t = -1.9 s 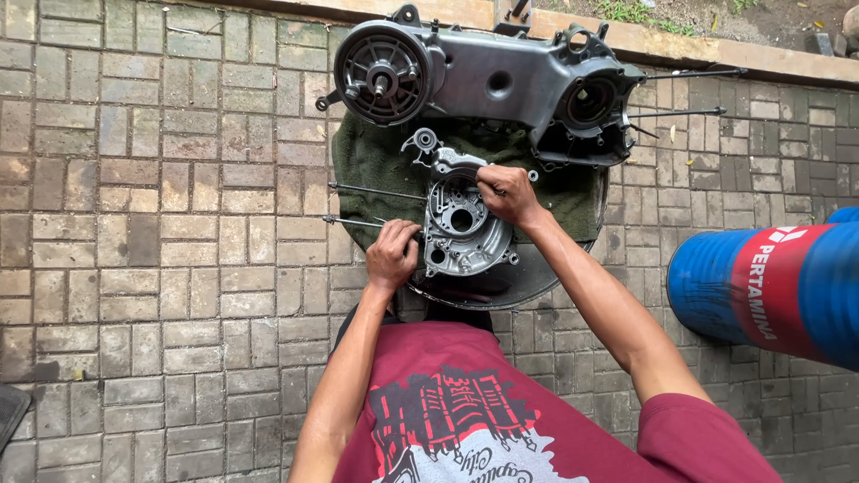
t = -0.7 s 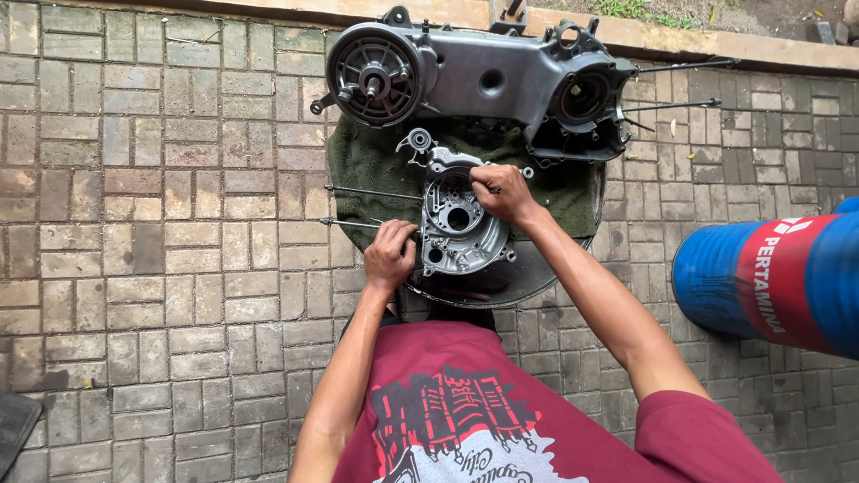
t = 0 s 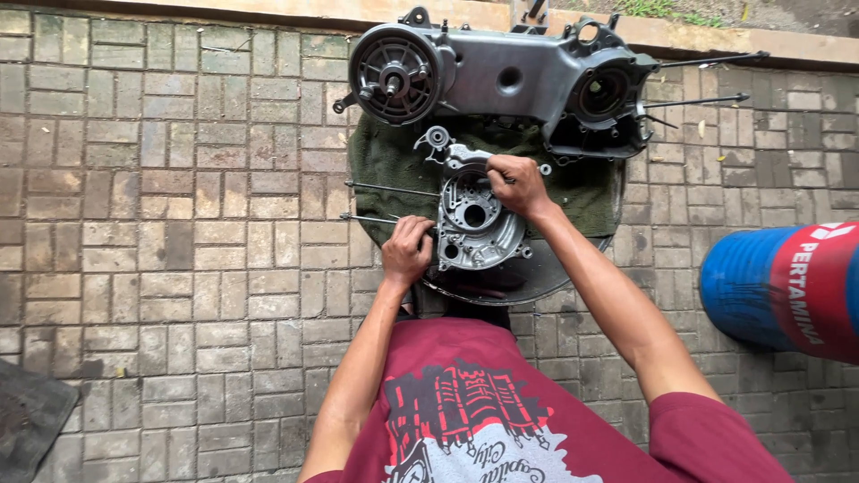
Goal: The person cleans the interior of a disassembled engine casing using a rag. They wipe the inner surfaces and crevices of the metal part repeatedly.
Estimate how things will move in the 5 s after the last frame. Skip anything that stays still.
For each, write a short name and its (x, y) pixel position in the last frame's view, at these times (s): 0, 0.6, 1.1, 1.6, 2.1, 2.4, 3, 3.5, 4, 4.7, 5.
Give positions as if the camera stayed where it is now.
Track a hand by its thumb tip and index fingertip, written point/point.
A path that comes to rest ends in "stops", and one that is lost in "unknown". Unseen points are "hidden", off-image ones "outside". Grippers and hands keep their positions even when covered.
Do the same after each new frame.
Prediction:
thin metal scraper tool: (507, 178) (510, 178) (507, 179) (506, 183) (507, 182) (505, 188) (504, 200) (505, 187) (508, 182) stops

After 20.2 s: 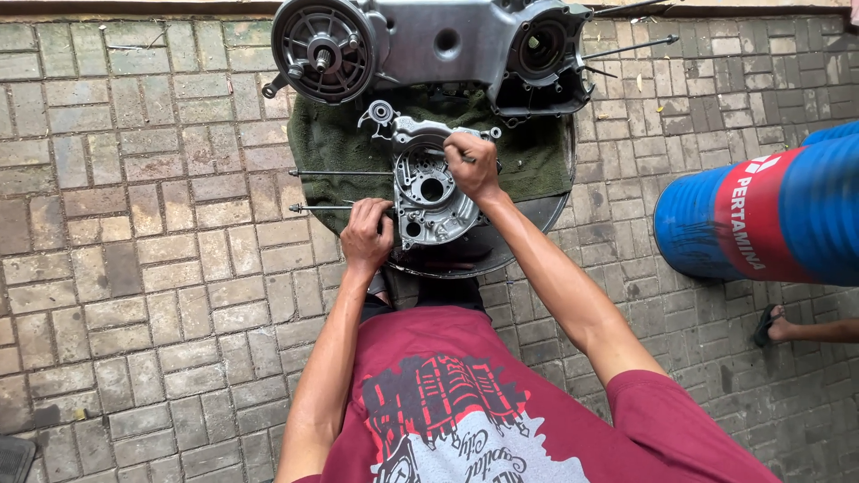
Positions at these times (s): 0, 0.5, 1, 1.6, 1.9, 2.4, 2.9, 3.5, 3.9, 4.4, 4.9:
thin metal scraper tool: (466, 157) (450, 146) (446, 147) (455, 147) (454, 144) (459, 140) (462, 142) (454, 149) (452, 140) (448, 144) hidden
left hand: (383, 216)/(393, 206) (384, 216)/(393, 207) (385, 217)/(394, 207) (384, 216)/(395, 205) (355, 252)/(362, 234) (318, 389)/(315, 387) (328, 357)/(328, 357) (330, 317)/(337, 318) (354, 250)/(353, 247) (381, 236)/(346, 243) (382, 238)/(344, 244)
right hand: (449, 144)/(446, 156) (434, 140)/(444, 148) (429, 146)/(439, 151) (439, 145)/(442, 151) (439, 139)/(442, 148) (443, 136)/(445, 143) (445, 136)/(449, 145) (440, 146)/(440, 149) (440, 135)/(437, 138) (436, 138)/(439, 145) (546, 142)/(534, 135)

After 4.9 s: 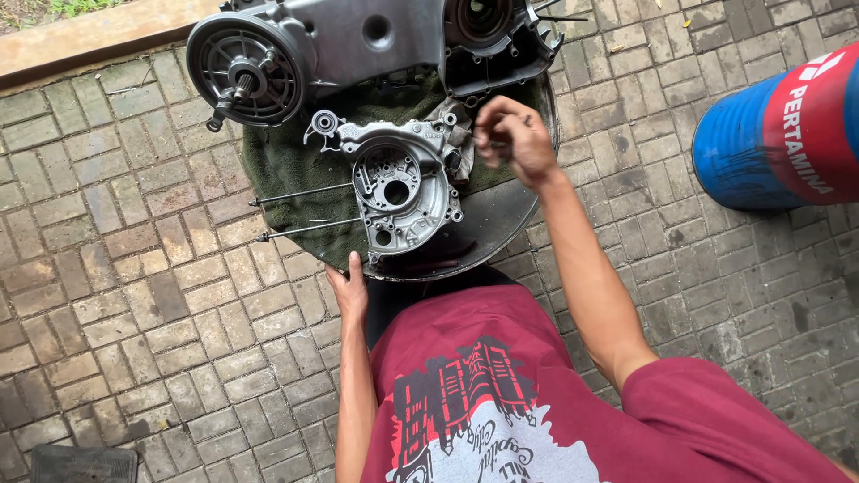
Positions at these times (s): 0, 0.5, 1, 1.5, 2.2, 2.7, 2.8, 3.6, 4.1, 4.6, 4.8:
dirty grey rag: (456, 137) (460, 130) (460, 161) (408, 174) (401, 175) (392, 179) (392, 178) (389, 184) (453, 110) (456, 178) (469, 175)
left hand: (357, 251)/(327, 261) (357, 248)/(326, 258) (318, 254)/(294, 259) (310, 226)/(284, 237) (310, 228)/(284, 237) (306, 223)/(281, 232) (307, 224)/(283, 232) (308, 225)/(282, 232) (306, 226)/(282, 233) (370, 215)/(366, 155) (445, 192)/(449, 183)
right hand: (495, 125)/(479, 121) (461, 153)/(463, 131) (436, 116)/(443, 107) (399, 194)/(380, 174) (399, 184)/(394, 181) (388, 201)/(376, 179) (386, 201)/(380, 177) (392, 185)/(388, 182) (548, 105)/(514, 81) (524, 150)/(461, 130) (501, 182)/(485, 145)

